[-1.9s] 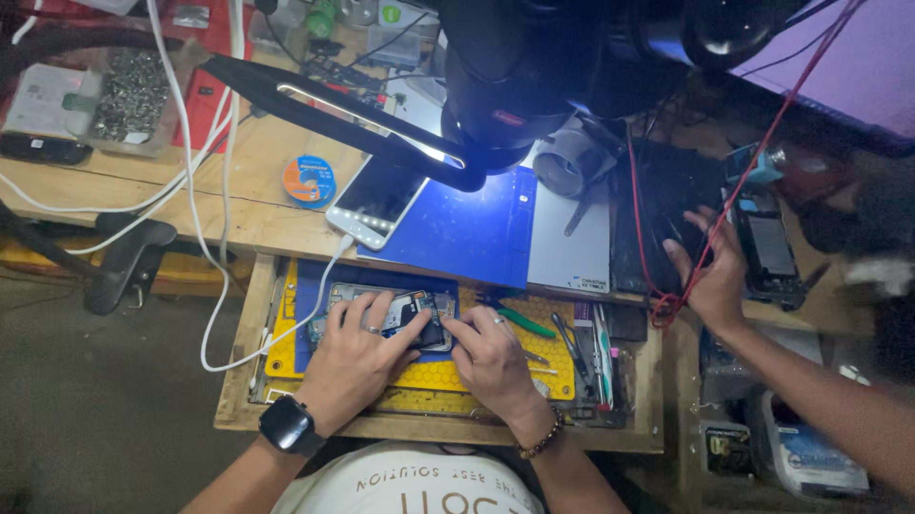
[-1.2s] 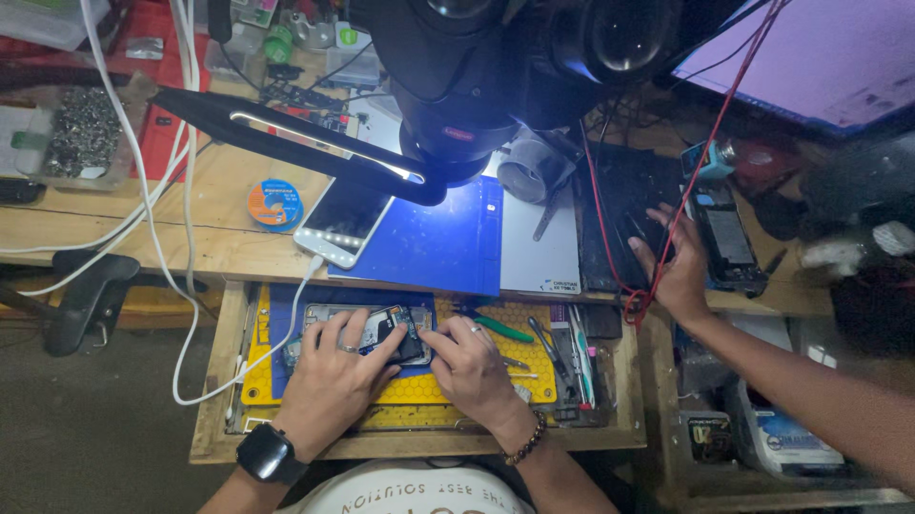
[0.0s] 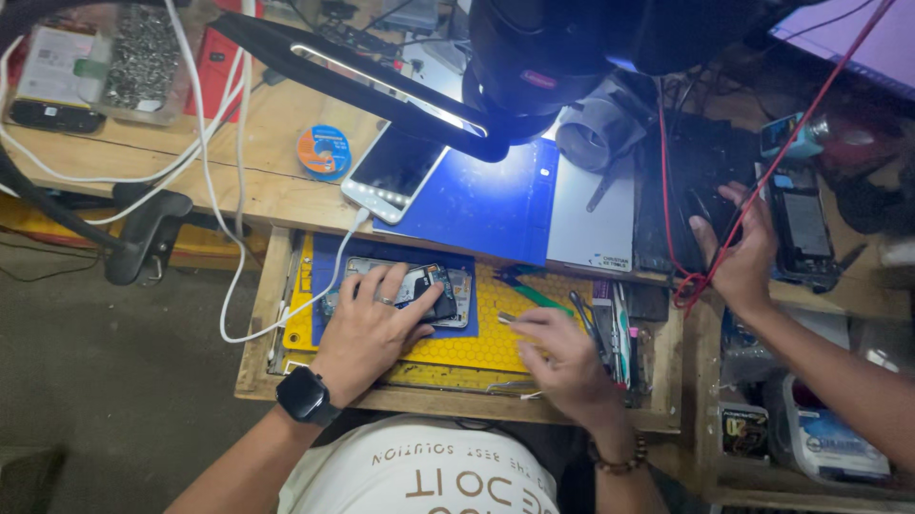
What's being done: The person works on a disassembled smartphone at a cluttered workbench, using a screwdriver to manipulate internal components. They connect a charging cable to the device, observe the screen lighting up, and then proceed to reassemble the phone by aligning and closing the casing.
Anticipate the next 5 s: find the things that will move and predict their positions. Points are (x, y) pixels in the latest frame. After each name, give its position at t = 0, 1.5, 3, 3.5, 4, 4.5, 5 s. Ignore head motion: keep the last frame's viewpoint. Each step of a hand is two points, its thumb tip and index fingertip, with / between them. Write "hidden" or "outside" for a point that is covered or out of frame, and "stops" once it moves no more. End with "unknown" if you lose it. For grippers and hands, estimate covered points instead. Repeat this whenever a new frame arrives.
slim metal tweezers: (533, 395) (538, 360) (487, 291) (474, 271) (473, 270) (471, 284) hidden
right hand: (694, 219)/(723, 196) (703, 219)/(731, 201) (468, 297)/(468, 285) (459, 283)/(459, 273) (458, 281)/(458, 275) (453, 284)/(454, 274) (462, 308)/(444, 287)

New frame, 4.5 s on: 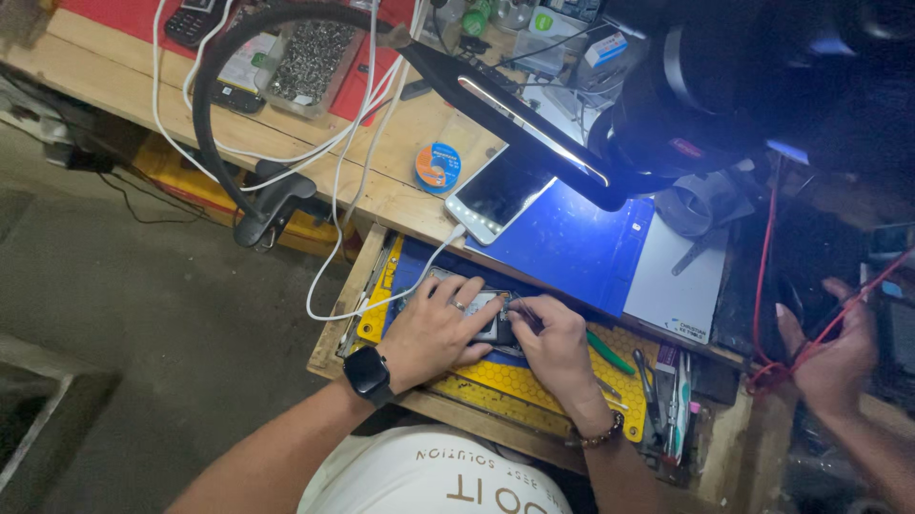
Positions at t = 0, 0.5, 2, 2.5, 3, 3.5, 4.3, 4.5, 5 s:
opened dark smartphone with exposed battery: (467, 307) (466, 307) (479, 259) (475, 272) (470, 286) (463, 304) (469, 314) (468, 316) (459, 317)
slim metal tweezers: (528, 318) hidden hidden hidden hidden hidden (549, 346) (566, 373) (520, 396)
left hand: (487, 352)/(499, 297) (486, 352)/(496, 301) (510, 279)/(526, 259) (507, 270)/(519, 247) (508, 277)/(521, 256) (488, 348)/(496, 295) (473, 359)/(485, 288) (465, 363)/(478, 290) (425, 358)/(412, 289)
right hand: (512, 314)/(515, 304) (516, 339)/(504, 315) unknown

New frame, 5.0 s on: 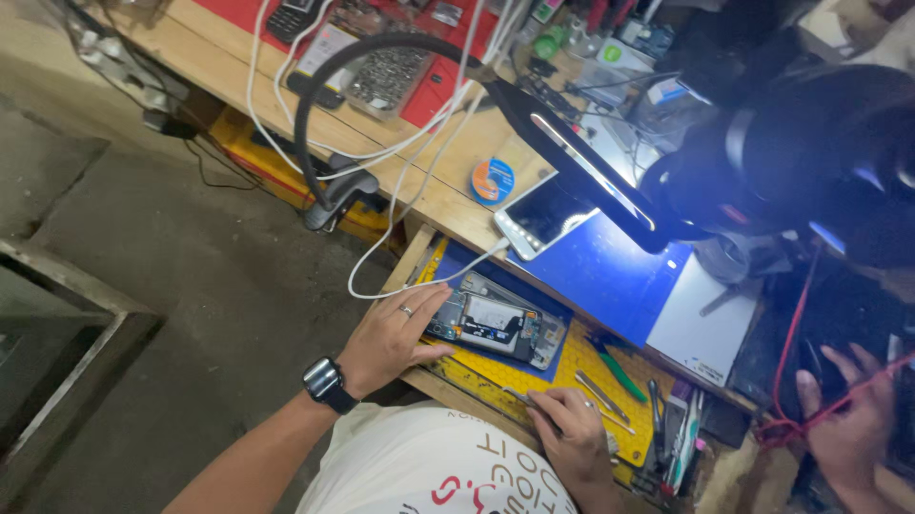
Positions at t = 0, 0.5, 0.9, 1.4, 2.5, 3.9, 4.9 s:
opened dark smartphone with exposed battery: (486, 321) (487, 324) (499, 324) (500, 326) (520, 361) (514, 377) (518, 367)
left hand: (449, 354)/(447, 289) (446, 353)/(453, 282) (457, 346)/(468, 279) (470, 348)/(480, 283) (518, 365)/(527, 326) (526, 351)/(527, 344) (532, 347)/(530, 336)
right hand: (533, 412)/(535, 397) (533, 411)/(537, 394) (538, 401)/(550, 377) (518, 366)/(548, 307) (532, 382)/(563, 341) (533, 352)/(544, 332) (555, 344)/(561, 315)

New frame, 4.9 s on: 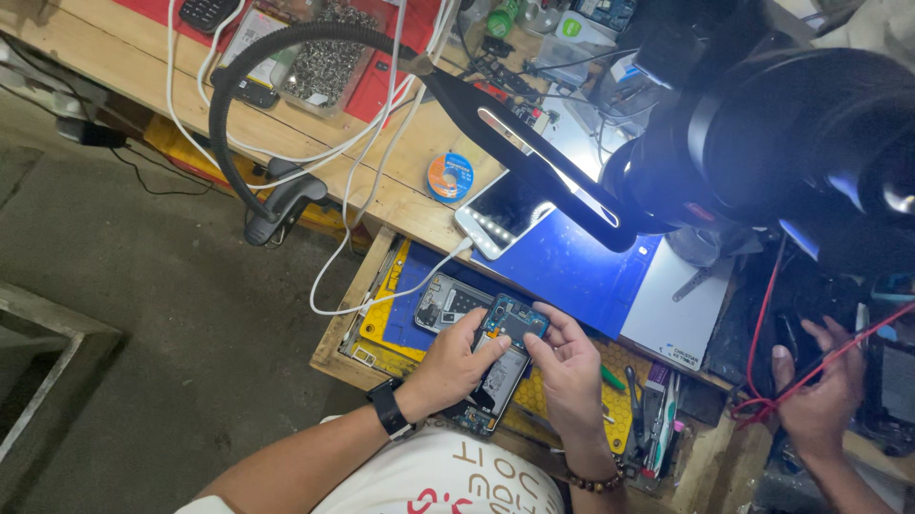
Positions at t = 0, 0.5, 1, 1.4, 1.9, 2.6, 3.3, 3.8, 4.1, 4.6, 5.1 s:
opened dark smartphone with exposed battery: (495, 364) (501, 353) (464, 315) (452, 342) (492, 344) (471, 314) (469, 317) stops
left hand: (507, 342)/(506, 330) (503, 352)/(508, 324) (461, 312)/(469, 283) (447, 338)/(455, 306) (486, 361)/(483, 324) (435, 351)/(439, 326) (443, 361)/(448, 339) (446, 367)/(450, 350) (448, 372)/(451, 356) (435, 374)/(438, 358) (424, 371)/(428, 359)
right hand: (532, 336)/(536, 305) (535, 331)/(543, 299) (558, 332)/(562, 303) (544, 355)/(546, 331) (485, 391)/(519, 325) (506, 356)/(503, 296) (489, 356)/(506, 298) (524, 367)/(543, 336) (538, 383)/(552, 361) (519, 396)/(531, 375) (507, 395)/(519, 373)

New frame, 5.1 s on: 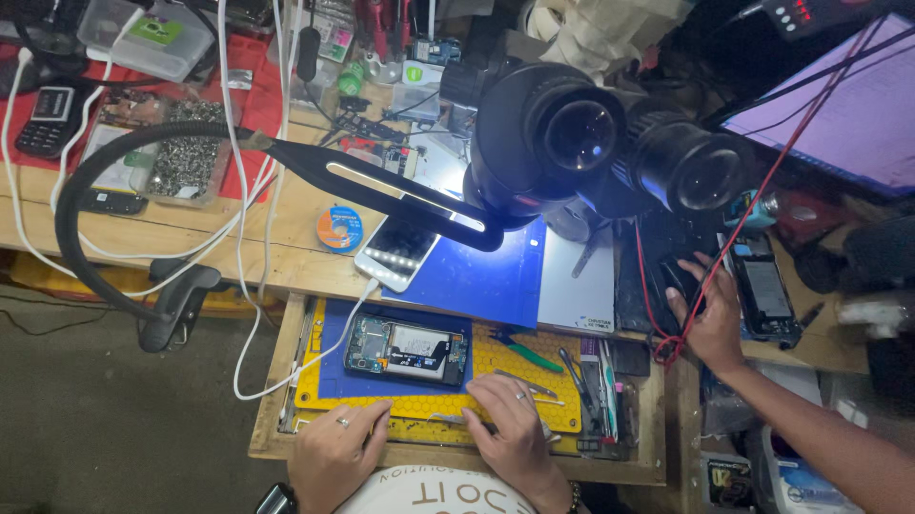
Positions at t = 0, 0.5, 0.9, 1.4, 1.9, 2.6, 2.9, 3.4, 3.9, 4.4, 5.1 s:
left hand: (383, 418)/(383, 405) (383, 419)/(380, 406) (370, 417)/(372, 404) (377, 395)/(378, 385) (370, 411)/(373, 398) (371, 413)/(374, 403) (373, 412)/(374, 403) (374, 414)/(376, 403) (375, 412)/(377, 401) stops

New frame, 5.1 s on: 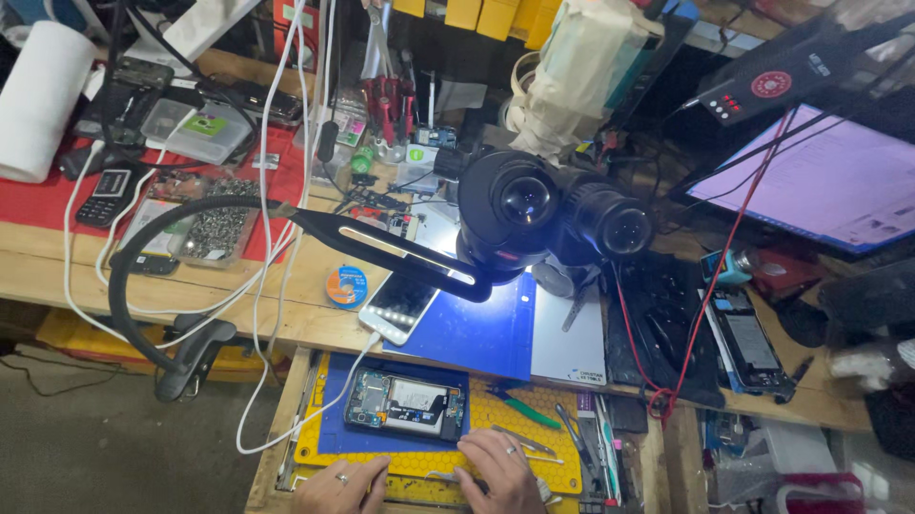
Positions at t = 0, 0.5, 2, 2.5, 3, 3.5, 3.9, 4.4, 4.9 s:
left hand: (379, 472)/(381, 458) (400, 467)/(399, 454) (385, 469)/(392, 453) (385, 461)/(388, 449) (392, 473)/(386, 463) (390, 469)/(388, 454) (394, 465)/(384, 461) (381, 464)/(374, 460) (374, 466)/(367, 463)
right hand: (461, 471)/(463, 445) (478, 457)/(478, 433) (461, 465)/(465, 442) (460, 466)/(464, 444) (469, 464)/(471, 439) (474, 457)/(476, 436) (478, 452)/(480, 450) (465, 458)/(470, 458) (460, 463)/(465, 462)

